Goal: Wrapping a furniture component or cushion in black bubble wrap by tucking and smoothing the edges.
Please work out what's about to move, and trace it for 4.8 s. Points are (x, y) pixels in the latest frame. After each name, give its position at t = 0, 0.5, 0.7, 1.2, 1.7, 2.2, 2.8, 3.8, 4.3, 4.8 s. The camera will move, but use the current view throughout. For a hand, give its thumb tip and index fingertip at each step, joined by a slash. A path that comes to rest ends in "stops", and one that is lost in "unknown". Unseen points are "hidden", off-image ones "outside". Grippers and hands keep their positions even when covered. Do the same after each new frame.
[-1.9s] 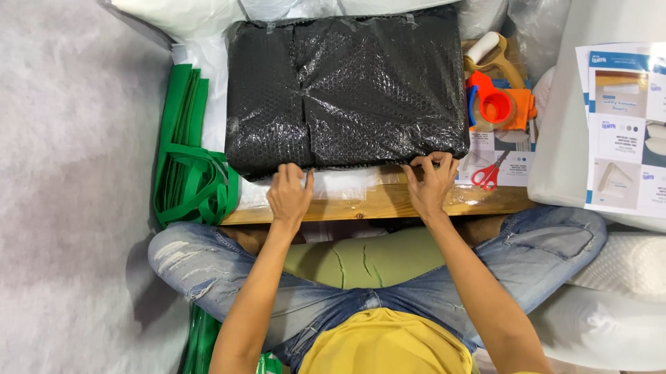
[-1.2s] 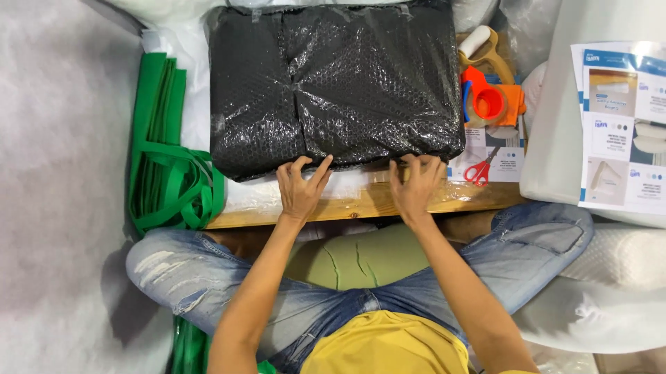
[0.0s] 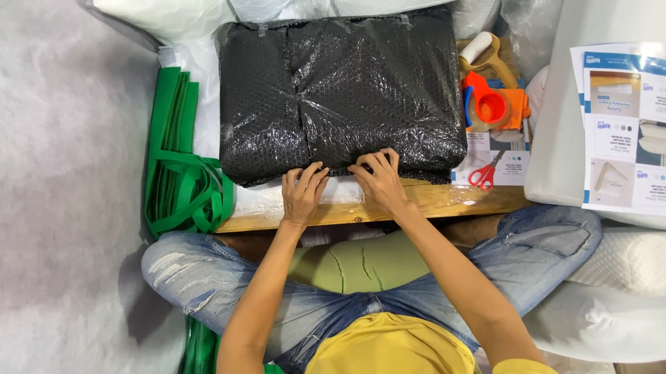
cushion wrapped in black bubble wrap: (341, 97) (341, 96) (340, 97) (339, 97) (337, 95) (329, 99) (324, 98) stops
left hand: (327, 174)/(327, 169) (330, 168)/(324, 170) (328, 166)/(326, 164) (337, 172)/(341, 163) (338, 165)/(337, 164) (337, 165)/(334, 163) (339, 167)/(338, 159) (336, 167)/(338, 161) stops
right hand: (353, 168)/(351, 168) (354, 166)/(354, 163) (353, 167)/(352, 158) (349, 166)/(354, 157) (349, 164)/(353, 157) (350, 168)/(353, 164) (359, 151)/(362, 150) (489, 123)/(496, 123) (487, 128)/(488, 115) (489, 126)/(488, 116)

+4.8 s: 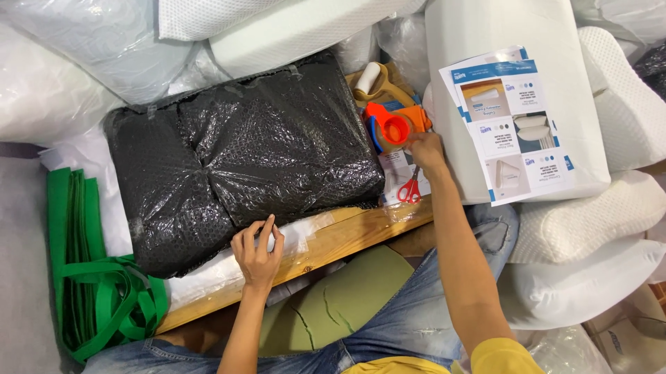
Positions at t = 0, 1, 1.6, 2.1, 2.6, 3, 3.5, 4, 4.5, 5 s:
cushion wrapped in black bubble wrap: (243, 163) (262, 151) (253, 150) (256, 146) (256, 147) (258, 146) (257, 147) (249, 148) stops
small strip of clear tape: hidden hidden (277, 204) (281, 205) (284, 205) (283, 206) (285, 212) (293, 228) (289, 233) (289, 226)
left hand: (271, 226)/(274, 219) (289, 230)/(287, 213) (294, 231)/(283, 212) (296, 234)/(288, 215) (295, 232)/(289, 217) (296, 232)/(292, 217) (300, 230)/(291, 218) (295, 231)/(285, 210) (279, 236)/(285, 234) (283, 234)/(283, 234)
right hand: (410, 146)/(408, 137) (352, 192)/(357, 182) (282, 211)/(290, 201) (286, 213)/(296, 209) (286, 211)/(295, 207) (283, 209)/(294, 205) (285, 217)/(298, 212) (294, 224)/(295, 215) (304, 228)/(304, 218) (300, 228)/(300, 222)

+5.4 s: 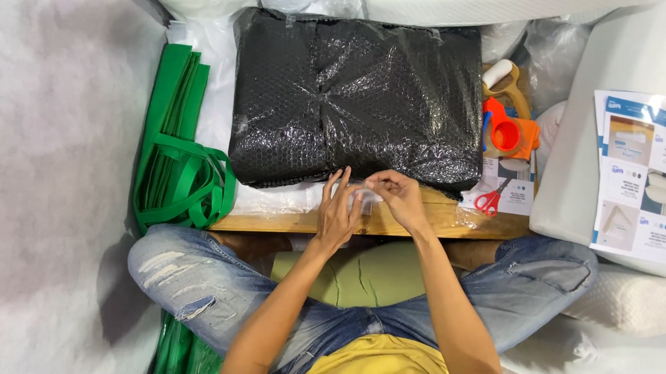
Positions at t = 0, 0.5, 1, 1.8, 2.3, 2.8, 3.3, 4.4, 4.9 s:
cushion wrapped in black bubble wrap: (357, 101) (354, 99) (354, 100) (355, 101) (355, 101) (360, 103) (368, 102) (381, 102) (365, 99)
small strip of clear tape: (362, 185) (363, 172) (356, 171) (357, 168) (355, 165) hidden hidden hidden hidden
left hand: (360, 193)/(360, 189) (358, 194)/(365, 173) (362, 196)/(363, 180) (363, 197)/(364, 180) (362, 197)/(365, 179) (362, 200)/(365, 182) (436, 201)/(443, 188) (448, 174)/(451, 174) (435, 200)/(457, 173)
right hand: (365, 187)/(367, 179) (365, 175)/(366, 166) (357, 174)/(357, 166) (362, 169)/(360, 161) (355, 165)/(365, 157) (363, 159)/(375, 159) (454, 202)/(461, 187) (454, 172)/(467, 173) (476, 166)/(475, 169)

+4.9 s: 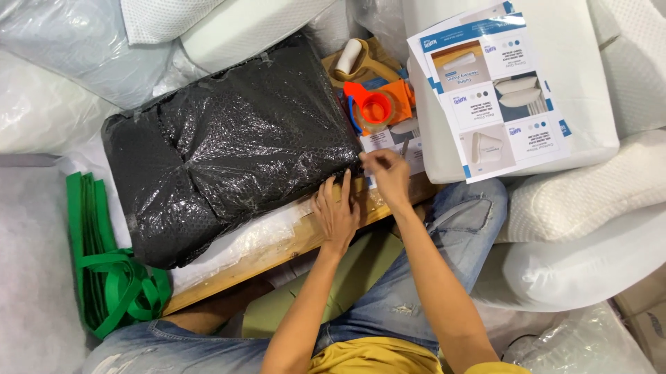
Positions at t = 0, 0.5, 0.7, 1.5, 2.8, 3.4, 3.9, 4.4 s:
small strip of clear tape: hidden hidden hidden hidden (337, 158) (335, 188) (325, 182) (327, 179)
left hand: (352, 200)/(348, 172) (346, 193)/(354, 173) (345, 193)/(354, 173) (347, 193)/(353, 173) (352, 197)/(353, 176) (354, 200)/(349, 186) stops
right hand: (363, 158)/(364, 160) (406, 113)/(403, 125) (403, 114)/(407, 123) (392, 116)/(391, 114) (342, 162)/(345, 154) (343, 187)/(339, 181) (329, 183)/(328, 179) (331, 179)/(330, 177)

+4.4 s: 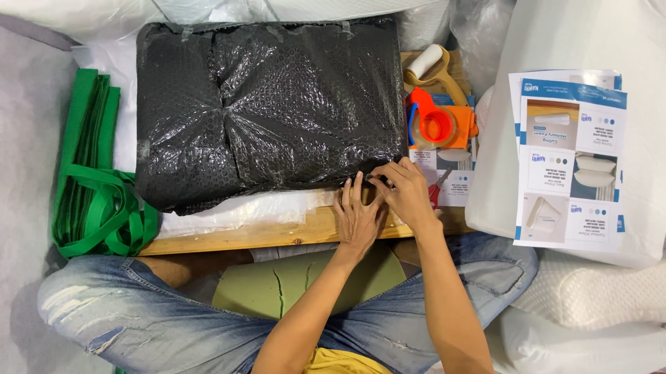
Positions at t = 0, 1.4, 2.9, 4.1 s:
left hand: (388, 202)/(383, 189) (387, 203)/(387, 185) (288, 228)/(287, 222) (243, 225)/(241, 220)
right hand: (372, 179)/(373, 176) (371, 168)/(386, 161) (458, 123)/(459, 121) (419, 135)/(428, 141)

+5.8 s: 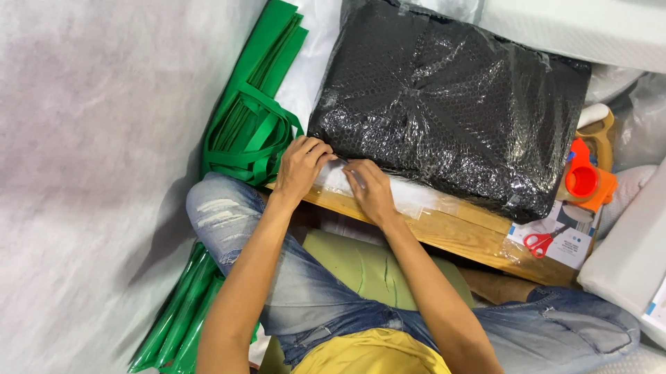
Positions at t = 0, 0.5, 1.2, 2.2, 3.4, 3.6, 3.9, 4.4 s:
left hand: (333, 153)/(330, 153) (330, 152)/(330, 153) (330, 155)/(332, 151) (335, 162)/(334, 155) (336, 154)/(333, 157) (335, 154)/(328, 147) (333, 154)/(322, 137) (335, 150)/(321, 137)
right hand: (346, 170)/(344, 171) (345, 162)/(345, 162) (344, 170)/(342, 171) (346, 175)/(344, 174) (339, 175)/(338, 176) (341, 170)/(339, 169) (345, 162)/(346, 161) (345, 158)/(345, 156)

